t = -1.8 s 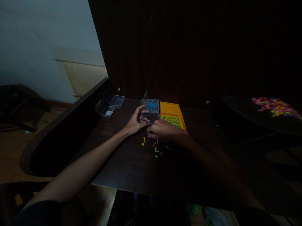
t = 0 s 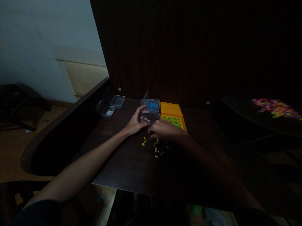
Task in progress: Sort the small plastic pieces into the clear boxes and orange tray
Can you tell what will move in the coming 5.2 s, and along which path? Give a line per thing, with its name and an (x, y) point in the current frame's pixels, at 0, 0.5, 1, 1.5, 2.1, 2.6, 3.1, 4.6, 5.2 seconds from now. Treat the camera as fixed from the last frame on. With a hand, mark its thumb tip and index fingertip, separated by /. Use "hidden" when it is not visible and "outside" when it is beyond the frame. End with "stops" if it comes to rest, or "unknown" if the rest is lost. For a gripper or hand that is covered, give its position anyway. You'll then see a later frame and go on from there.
clear plastic box with hinged lid: (151, 117) (151, 117) (152, 121) (154, 124) (152, 122) (151, 117) (151, 117) (151, 118) (151, 120)
left hand: (150, 125)/(147, 106) (150, 125)/(147, 106) (157, 131)/(154, 109) (160, 136)/(159, 112) (158, 134)/(156, 111) (151, 125)/(147, 106) (150, 125)/(147, 106) (150, 125)/(147, 107) (155, 129)/(152, 109)
right hand: (153, 136)/(151, 135) (153, 138)/(151, 136) (154, 126)/(155, 123) (155, 128)/(154, 126) (155, 125)/(154, 122) (152, 140)/(149, 137) (151, 138)/(147, 136) (151, 140)/(150, 141) (156, 123)/(153, 122)

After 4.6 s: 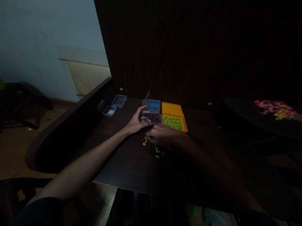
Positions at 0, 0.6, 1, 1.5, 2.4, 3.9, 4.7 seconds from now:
clear plastic box with hinged lid: (152, 118) (153, 120) (153, 122) (154, 125) (155, 126) (155, 126) (152, 121)
left hand: (152, 125)/(148, 107) (156, 129)/(153, 109) (157, 132)/(156, 110) (159, 137)/(159, 113) (160, 140)/(161, 115) (159, 137)/(160, 114) (155, 130)/(153, 109)
right hand: (151, 140)/(151, 141) (157, 123)/(155, 122) (155, 124)/(153, 123) (157, 134)/(153, 135) (157, 137)/(153, 139) (157, 129)/(156, 128) (158, 131)/(156, 131)

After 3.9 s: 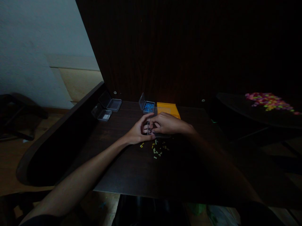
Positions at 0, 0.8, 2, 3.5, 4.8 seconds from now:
clear plastic box with hinged lid: (151, 127) (148, 122) (146, 119) stops
left hand: (155, 138)/(154, 115) (151, 131)/(147, 110) (148, 126)/(141, 109) stops
right hand: (154, 130)/(152, 129) (153, 132)/(151, 132) (151, 135)/(151, 136) (143, 143)/(142, 143) (149, 138)/(150, 140)

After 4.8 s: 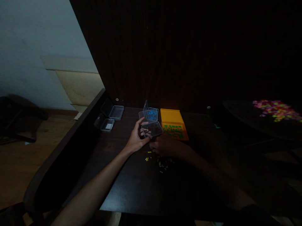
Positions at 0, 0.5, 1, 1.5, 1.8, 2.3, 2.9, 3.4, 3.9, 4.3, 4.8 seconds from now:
right hand: (155, 149)/(155, 151) (160, 135)/(159, 135) (162, 131)/(161, 130) (159, 139)/(156, 139) (151, 152)/(151, 153) (147, 154)/(147, 153) (154, 145)/(152, 143) (155, 135)/(156, 135) (154, 133)/(153, 132) (154, 132)/(151, 131) (157, 130)/(152, 130)

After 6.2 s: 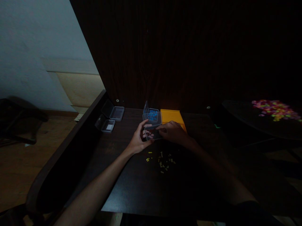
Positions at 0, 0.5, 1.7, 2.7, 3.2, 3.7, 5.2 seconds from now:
right hand: (161, 130)/(156, 129) (161, 131)/(157, 129) (147, 155)/(147, 154) (146, 156)/(148, 155) (147, 156)/(148, 155) (151, 151)/(150, 146) (159, 136)/(158, 135)

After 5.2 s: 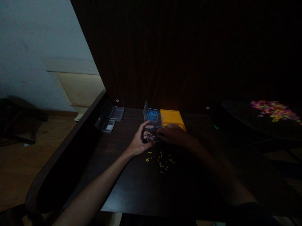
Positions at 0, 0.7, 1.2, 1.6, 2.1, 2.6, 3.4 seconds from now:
right hand: (159, 136)/(158, 135) (161, 135)/(160, 134) (162, 134)/(159, 132) (163, 135)/(159, 134) (149, 155)/(151, 155) (143, 158)/(143, 156) (159, 132)/(161, 133)

